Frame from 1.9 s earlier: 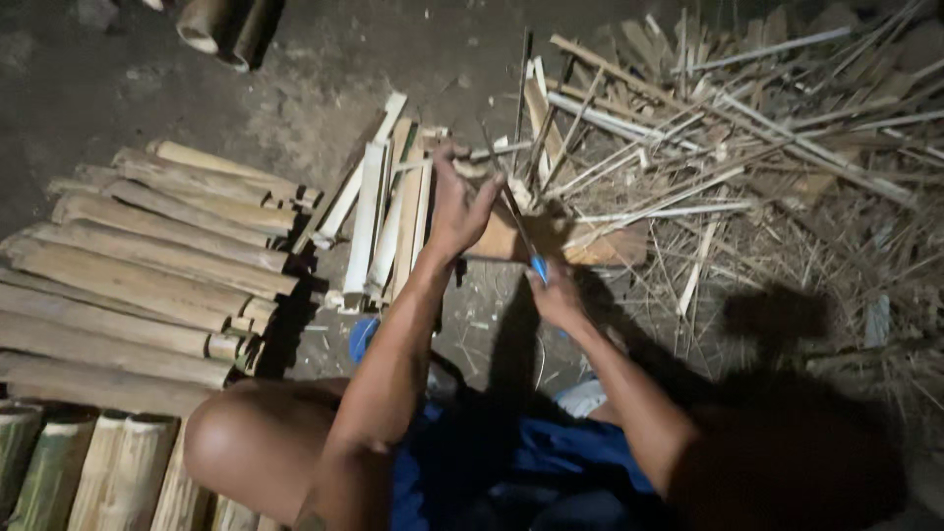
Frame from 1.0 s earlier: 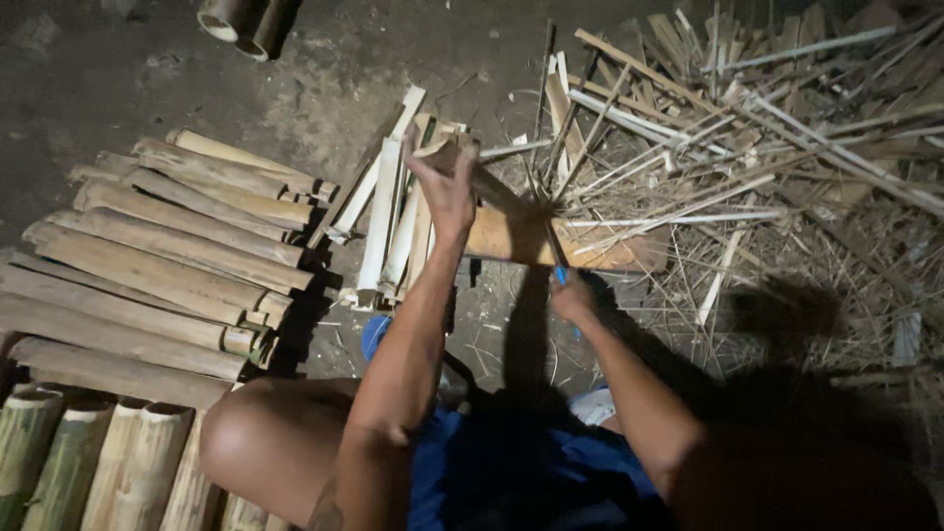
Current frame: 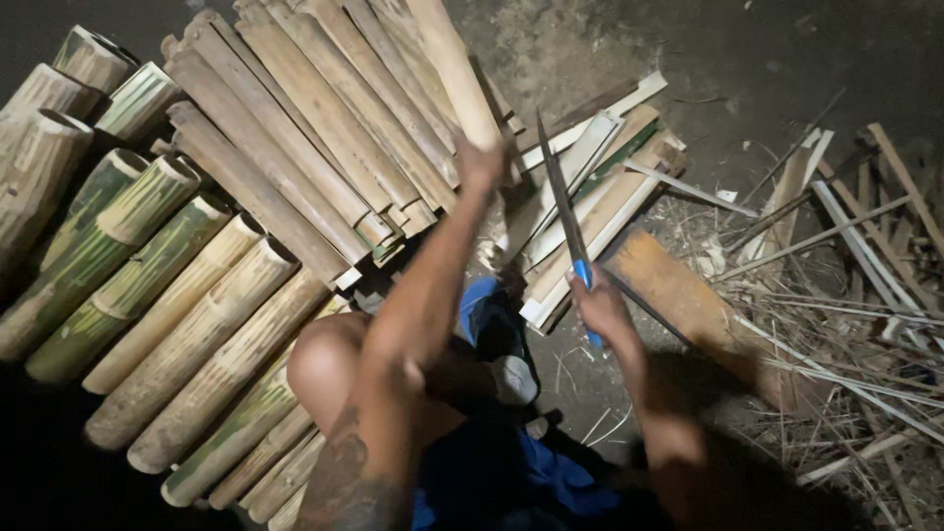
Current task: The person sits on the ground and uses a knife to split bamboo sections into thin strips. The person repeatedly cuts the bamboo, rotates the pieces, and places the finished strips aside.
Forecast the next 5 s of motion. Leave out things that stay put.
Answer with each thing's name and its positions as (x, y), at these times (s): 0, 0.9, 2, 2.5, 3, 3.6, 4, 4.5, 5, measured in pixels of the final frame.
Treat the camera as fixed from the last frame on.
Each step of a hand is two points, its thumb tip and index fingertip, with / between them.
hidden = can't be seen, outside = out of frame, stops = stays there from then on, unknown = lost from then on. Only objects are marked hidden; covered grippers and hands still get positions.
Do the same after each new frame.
long knife with blue handle: (569, 229) (624, 265) (882, 332) (854, 322) (871, 337) (879, 322) (771, 331) (705, 298) (677, 323)
wide tan bamboo slat: (454, 74) (474, 52) stops
split bamboo slat: (590, 248) (609, 226) (838, 360) (842, 370) (857, 370) (871, 361) (810, 358) (737, 283) (833, 293)
left hand: (507, 141)/(474, 138) (582, 271)/(566, 249) (788, 365)/(842, 314) (788, 373)/(837, 321) (810, 369)/(851, 318) (839, 274)/(874, 200) (842, 211)/(840, 178) (750, 220)/(738, 205) (804, 268)/(807, 242)
right hand: (570, 275)/(575, 279) (611, 315)/(613, 320) (811, 417)/(860, 394) (789, 411)/(830, 386) (817, 408)/(850, 398) (835, 386)/(887, 368) (784, 359)/(811, 342) (705, 336)/(716, 331) (669, 337)/(672, 338)

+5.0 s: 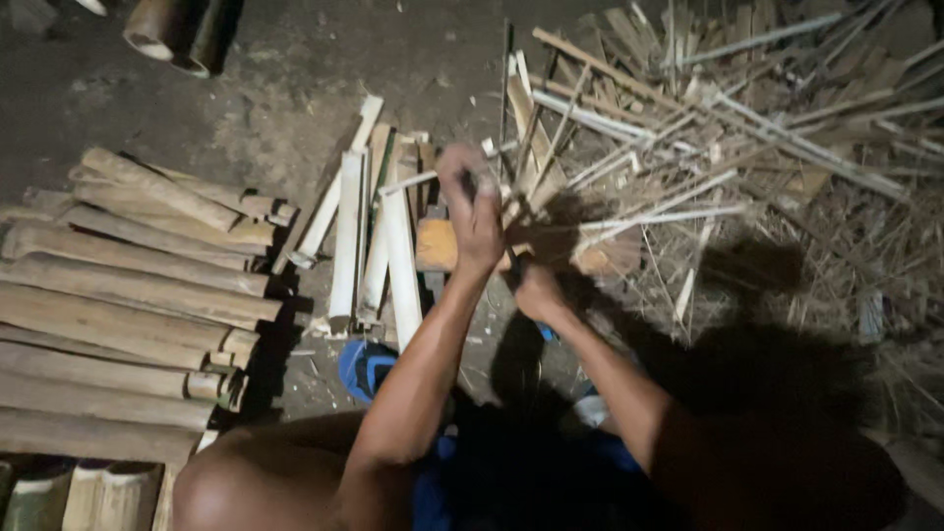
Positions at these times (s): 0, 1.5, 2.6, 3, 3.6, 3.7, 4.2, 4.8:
long knife with blue handle: (510, 258) (502, 197) (498, 230) (521, 260) (520, 256) (524, 253) (525, 267) (482, 234)
split bamboo slat: (484, 195) (485, 205) (476, 190) (474, 199) (467, 208) (460, 201) (475, 175) (457, 212)
left hand: (485, 178)/(473, 157) (495, 188)/(489, 182) (482, 190)/(473, 178) (475, 184)/(464, 179) (445, 176)/(432, 173) (445, 184)/(421, 173) (470, 198)/(460, 169) (405, 178)/(433, 177)
right hand: (512, 274)/(518, 271) (536, 275)/(531, 289) (525, 285)/(519, 298) (529, 286)/(527, 303) (518, 278)/(521, 288) (529, 284)/(528, 301) (537, 291)/(532, 317) (512, 291)/(511, 293)

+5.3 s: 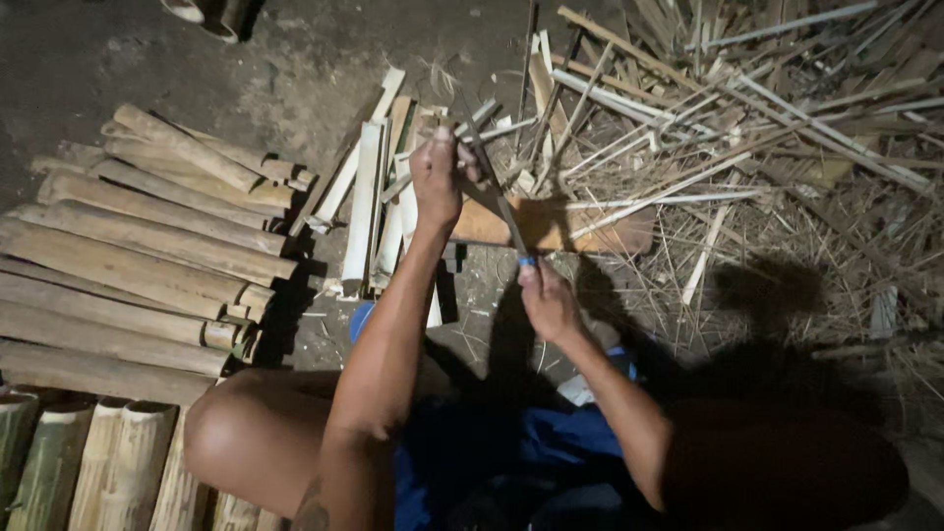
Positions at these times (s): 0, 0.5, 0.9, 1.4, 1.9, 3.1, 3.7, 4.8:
long knife with blue handle: (503, 211) (505, 209) (516, 229) (528, 232) (459, 219) (489, 208) (543, 226) (469, 231)
split bamboo slat: (475, 184) (483, 163) (468, 168) (424, 173) (298, 162) (171, 178) stops
pale white bamboo slat: (417, 240) (417, 240) (417, 240) (417, 240) (417, 240) (432, 272) (415, 262) (409, 259)
thin white bamboo strip: (490, 134) (490, 134) (490, 134) (490, 134) (490, 134) (447, 163) hidden hidden
narrow bamboo offcut: (441, 150) (441, 150) (441, 150) (441, 150) (441, 150) (472, 215) (482, 148) hidden
left hand: (437, 136)/(465, 162) (500, 153)/(468, 136) (465, 132)/(421, 113) (454, 175)/(426, 159) (387, 208)/(368, 205) (416, 179)/(410, 170) (450, 233)/(439, 224) (389, 249)/(348, 265)
right hand: (537, 274)/(534, 282) (529, 261)/(525, 271) (527, 256)/(527, 271) (540, 255)/(543, 280) (485, 253)/(488, 275) (489, 259)/(494, 267) (522, 279)/(527, 292) (477, 286)/(481, 291)

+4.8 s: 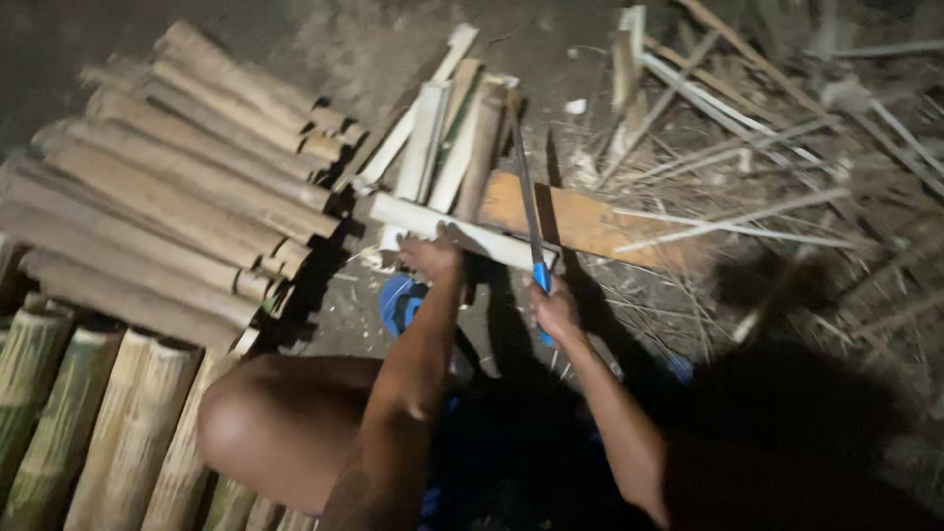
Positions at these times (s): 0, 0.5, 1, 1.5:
long knife with blue handle: (531, 221) (543, 240) (656, 206) (661, 194)
pale white bamboo slat: (460, 236) (447, 218) (599, 200) (627, 235)
left hand: (442, 222)/(398, 230) (449, 205)/(426, 177) (605, 225)/(588, 156) (625, 271)/(634, 201)
right hand: (528, 280)/(531, 285) (549, 295)/(551, 302) (640, 309)/(674, 257) (648, 304)/(680, 261)

